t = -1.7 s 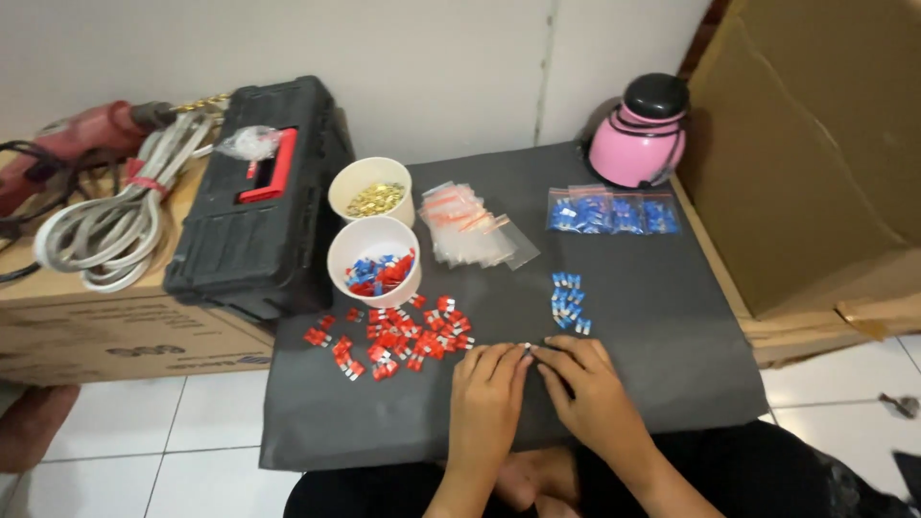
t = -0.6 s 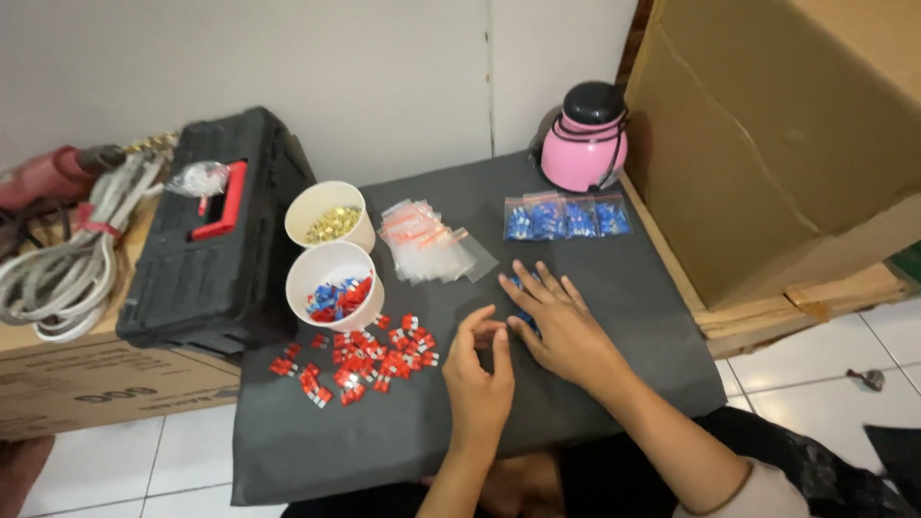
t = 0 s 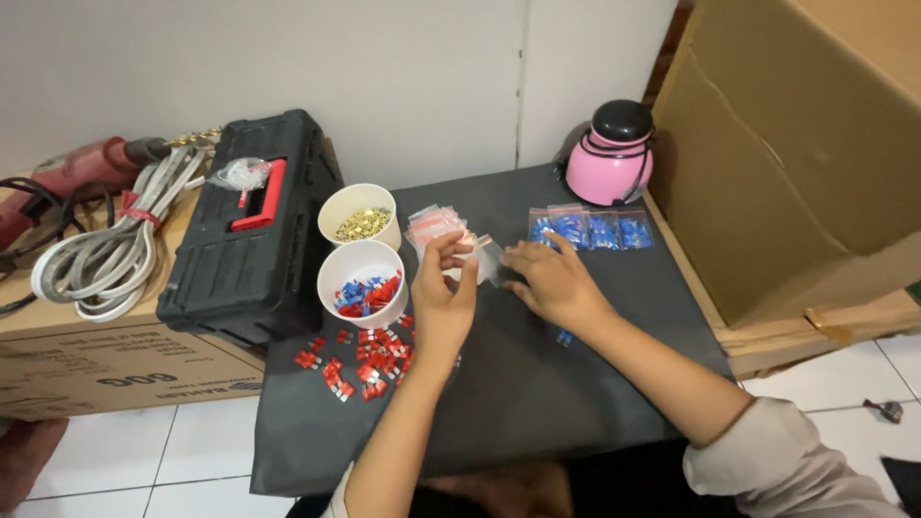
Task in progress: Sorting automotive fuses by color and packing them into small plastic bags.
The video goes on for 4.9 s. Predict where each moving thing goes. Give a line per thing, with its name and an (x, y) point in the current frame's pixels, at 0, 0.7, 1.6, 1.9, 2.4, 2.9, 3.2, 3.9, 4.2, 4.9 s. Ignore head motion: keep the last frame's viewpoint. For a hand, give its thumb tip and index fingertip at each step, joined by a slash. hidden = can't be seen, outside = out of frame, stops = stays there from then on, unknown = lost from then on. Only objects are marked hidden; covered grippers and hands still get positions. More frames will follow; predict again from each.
small clear zip bag: (489, 259) (464, 244) (475, 254) (478, 254) (484, 266) (487, 266) (486, 265) (454, 242) (438, 227) (483, 260)
left hand: (471, 258)/(461, 238) (453, 226)/(467, 217) (491, 251)/(484, 244) (495, 259)/(486, 258) (506, 272)/(484, 256) (511, 276)/(500, 245) (507, 280)/(503, 250) (477, 244)/(457, 213) (451, 235)/(441, 211) (495, 267)/(484, 231)
right hand: (510, 286)/(505, 265) (478, 261)/(474, 257) (508, 257)/(496, 251) (499, 266)/(488, 263) (501, 281)/(492, 283) (518, 262)/(510, 270) (508, 267)/(506, 268) (493, 267)/(496, 267) (486, 263)/(491, 260) (503, 250)/(499, 241)

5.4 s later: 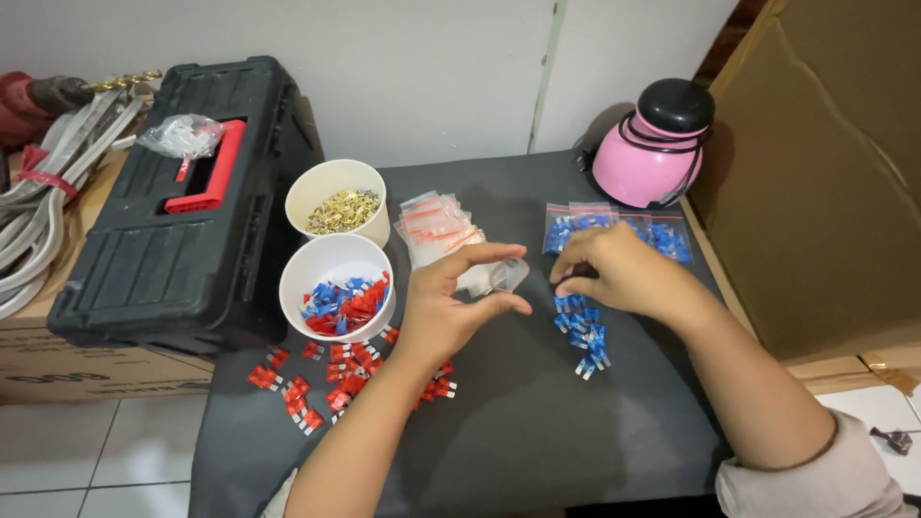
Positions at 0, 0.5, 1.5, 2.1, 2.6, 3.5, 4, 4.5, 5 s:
small clear zip bag: (497, 276) (499, 272) (507, 289) (503, 270) (503, 273) (515, 284) (515, 283) (517, 276) (504, 265)
blue blade fuse: (563, 304) (564, 302) (524, 274) hidden hidden hidden hidden hidden hidden
blue blade fuse: hidden hidden hidden (579, 301) (581, 305) (533, 274) hidden hidden hidden
left hand: (534, 304)/(519, 245) (534, 296)/(520, 241) (541, 299)/(531, 257) (529, 287)/(522, 242) (537, 293)/(524, 236) (542, 300)/(533, 258) (536, 287)/(532, 257) (536, 289)/(536, 255) (526, 277)/(522, 242)
right hand: (560, 290)/(557, 281) (564, 304)/(565, 298) (535, 263)/(531, 263) (567, 289)/(569, 285) (579, 303)/(576, 293) (542, 266)/(538, 267) (547, 259)/(541, 261) (557, 320)/(558, 305) (556, 323)/(563, 313)

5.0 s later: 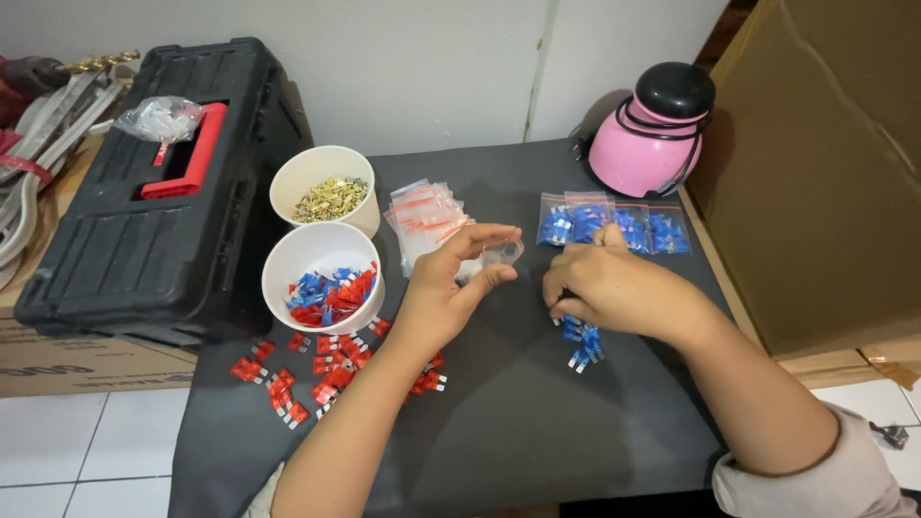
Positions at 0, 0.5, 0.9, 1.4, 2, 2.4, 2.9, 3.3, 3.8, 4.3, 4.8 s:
small clear zip bag: (497, 255) (504, 260) (506, 266) (499, 259) (503, 260) (509, 262) (510, 273) (509, 267) (505, 268) (503, 265) (501, 273)
blue blade fuse: (557, 315) (529, 245) hidden hidden hidden hidden hidden hidden hidden hidden hidden
blue blade fuse: (586, 310) (586, 310) (586, 310) (586, 310) (584, 311) (540, 253) (513, 265) hidden hidden hidden hidden
blue blade fuse: hidden (571, 314) (571, 314) (571, 314) (571, 314) (571, 314) (571, 314) (571, 314) (570, 319) (548, 265) (516, 264)
left hand: (518, 267)/(514, 231) (524, 272)/(522, 234) (527, 278)/(525, 241) (523, 267)/(520, 232) (525, 266)/(522, 233) (530, 276)/(526, 238) (534, 285)/(529, 246) (532, 280)/(529, 243) stops
right hand: (551, 315)/(558, 305) (538, 240)/(536, 242) (531, 253)/(524, 252) (569, 318)/(568, 308) (591, 322)/(592, 307) (549, 253)/(550, 250) (529, 258)/(523, 262) (542, 267)/(545, 257) (565, 325)/(565, 314) (550, 270)/(547, 253) (521, 258)/(523, 256)

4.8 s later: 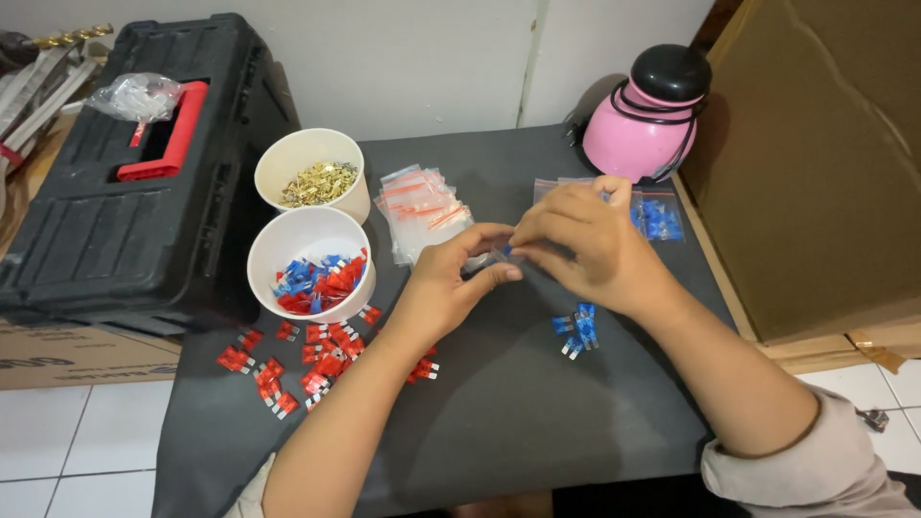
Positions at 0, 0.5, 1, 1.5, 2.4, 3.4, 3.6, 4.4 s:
blue blade fuse: (563, 324) (563, 324) (563, 324) (563, 324) (563, 324) (532, 269) (523, 235) hidden
right hand: (515, 244)/(516, 242) (545, 257)/(542, 250) (600, 323)/(583, 303) (594, 310)/(590, 292) (522, 251)/(517, 247) (530, 270)/(531, 262) (532, 238)/(536, 232) (594, 326)/(564, 316)

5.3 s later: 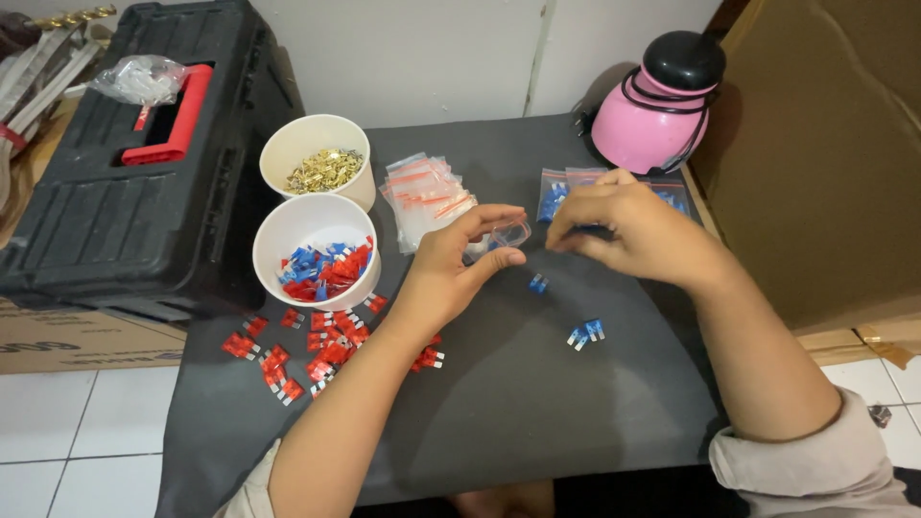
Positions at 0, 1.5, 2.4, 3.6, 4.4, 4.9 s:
small clear zip bag: (499, 239) (504, 246) (494, 292) (508, 250) (516, 263) (505, 244)
blue blade fuse: (577, 338) (577, 338) (577, 338) (549, 317) (526, 229) hidden
left hand: (526, 250)/(522, 209) (528, 263)/(518, 223) (500, 322)/(512, 269) (518, 258)/(516, 210) (527, 269)/(525, 226) (517, 249)/(523, 211)
right hand: (561, 253)/(554, 249) (553, 228)/(542, 225) (574, 335)/(561, 306) (551, 319)/(546, 312) (548, 227)/(533, 232) (596, 339)/(571, 307)

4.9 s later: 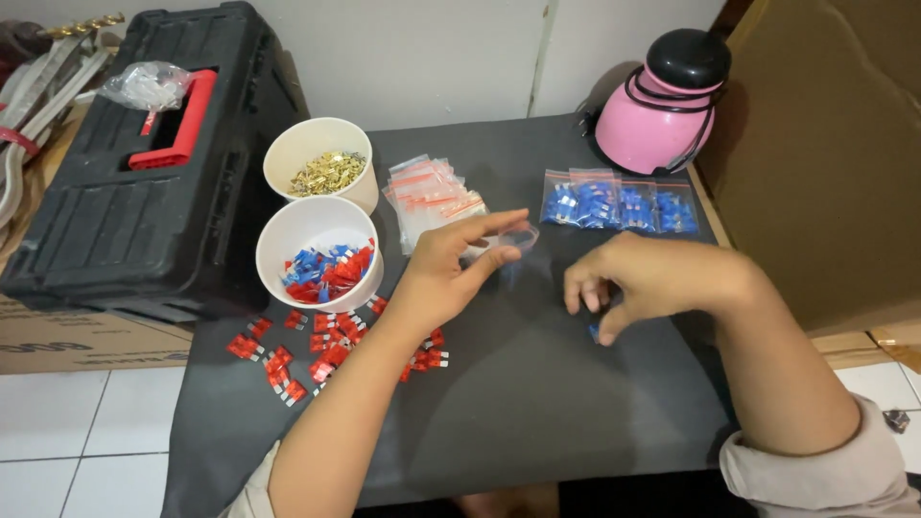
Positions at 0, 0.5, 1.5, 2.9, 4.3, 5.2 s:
small clear zip bag: (509, 248) (511, 248) (516, 263) (493, 211) (490, 209) (506, 227)
blue blade fuse: (596, 332) (557, 286) hidden hidden hidden hidden
left hand: (521, 253)/(527, 213) (510, 247)/(519, 195) (505, 240)/(516, 187) (499, 226)/(485, 217) (476, 203)/(485, 198) (524, 248)/(515, 213)
right hand: (603, 343)/(577, 310) (552, 294)/(549, 279) (537, 246)/(537, 245) (497, 228)/(511, 210) (498, 229)/(514, 165) (519, 220)/(531, 175)

